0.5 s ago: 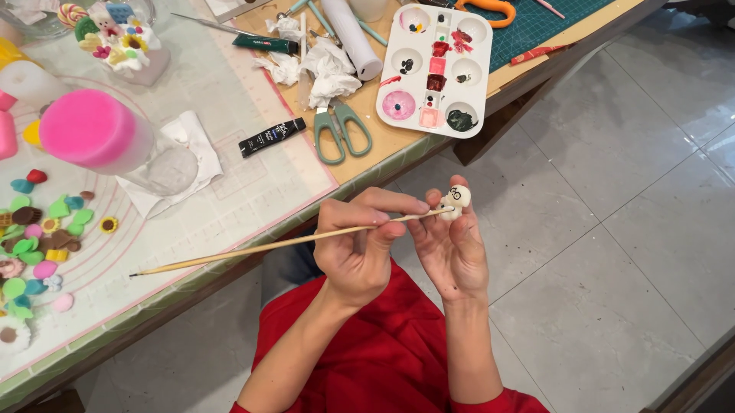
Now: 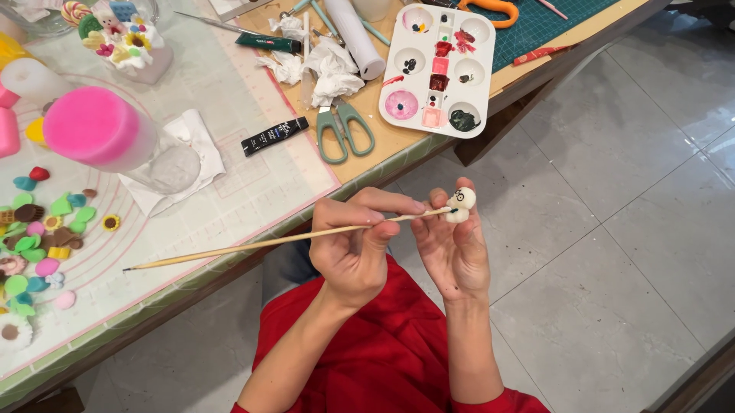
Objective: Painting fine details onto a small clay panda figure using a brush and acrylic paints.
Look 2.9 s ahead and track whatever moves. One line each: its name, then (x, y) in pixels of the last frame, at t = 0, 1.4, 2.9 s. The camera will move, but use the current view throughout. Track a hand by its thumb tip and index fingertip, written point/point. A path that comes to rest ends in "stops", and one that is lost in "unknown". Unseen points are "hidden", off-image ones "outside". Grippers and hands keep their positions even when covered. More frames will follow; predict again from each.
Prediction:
long thin wooden paintbrush: (289, 239) (308, 317) (307, 275)
small white clay panda figure: (459, 204) (440, 202) (436, 198)
left hand: (390, 227)/(369, 215) (428, 255)/(397, 241) (411, 240)/(383, 230)
right hand: (469, 226)/(460, 183) (434, 216)/(459, 195) (433, 212)/(453, 193)

